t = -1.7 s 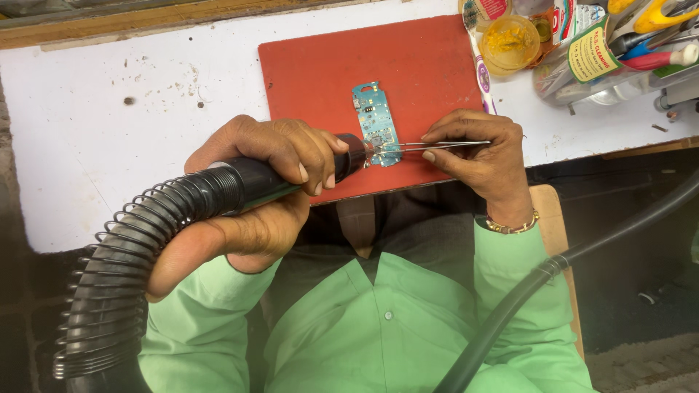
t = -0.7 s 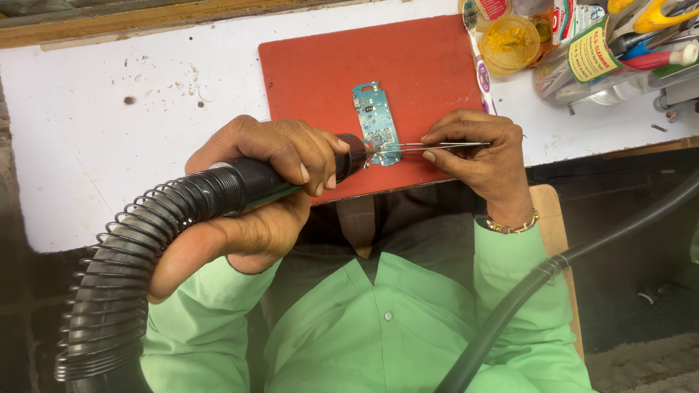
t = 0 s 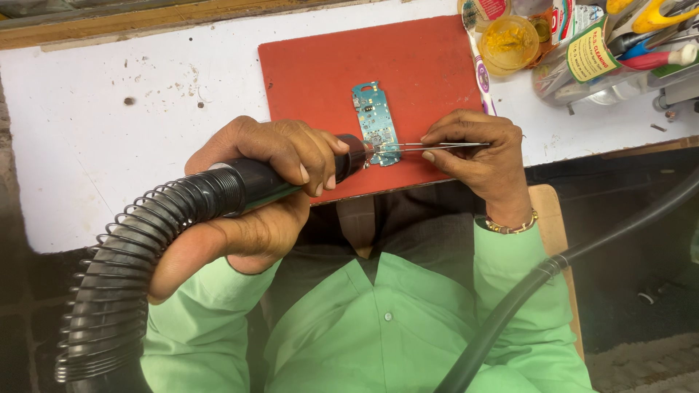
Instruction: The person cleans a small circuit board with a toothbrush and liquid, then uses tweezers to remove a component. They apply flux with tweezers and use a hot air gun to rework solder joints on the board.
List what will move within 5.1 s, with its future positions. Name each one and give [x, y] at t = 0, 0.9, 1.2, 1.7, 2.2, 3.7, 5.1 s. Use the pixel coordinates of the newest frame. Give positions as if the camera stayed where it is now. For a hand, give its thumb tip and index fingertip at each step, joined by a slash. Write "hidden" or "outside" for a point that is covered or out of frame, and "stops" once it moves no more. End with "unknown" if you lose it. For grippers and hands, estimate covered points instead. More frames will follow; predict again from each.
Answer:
metal tweezers: [435, 145] [448, 139] [443, 142] [431, 150] [435, 147] [441, 143] [435, 146]
right hand: [427, 153]/[428, 139] [434, 147]/[441, 132] [432, 148]/[437, 135] [426, 155]/[428, 143] [428, 152]/[431, 139] [431, 149]/[435, 135] [428, 155]/[430, 138]

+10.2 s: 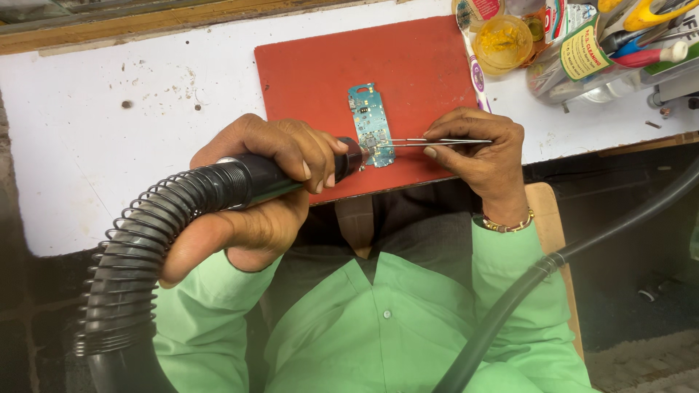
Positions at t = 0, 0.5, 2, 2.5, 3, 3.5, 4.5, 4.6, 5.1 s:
metal tweezers: [437, 142] [437, 142] [436, 143] [455, 130] [456, 131] [452, 132] [432, 147] stops
right hand: [426, 149]/[431, 135] [428, 150]/[431, 136] [427, 151]/[432, 136] [444, 134]/[455, 121] [445, 133]/[458, 120] [442, 135]/[453, 122] [425, 154]/[428, 139] stops

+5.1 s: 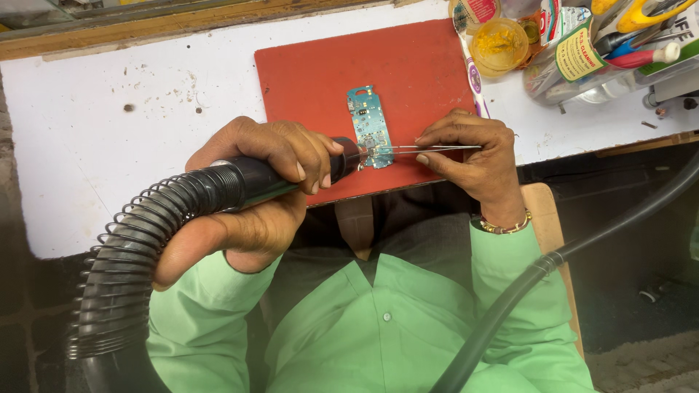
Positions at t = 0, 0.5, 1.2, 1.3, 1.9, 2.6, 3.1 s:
left hand: [188, 248]/[289, 168] [173, 256]/[284, 168] [181, 252]/[287, 168] [180, 252]/[287, 168] [181, 252]/[289, 168] [188, 248]/[289, 168] [186, 246]/[284, 167]

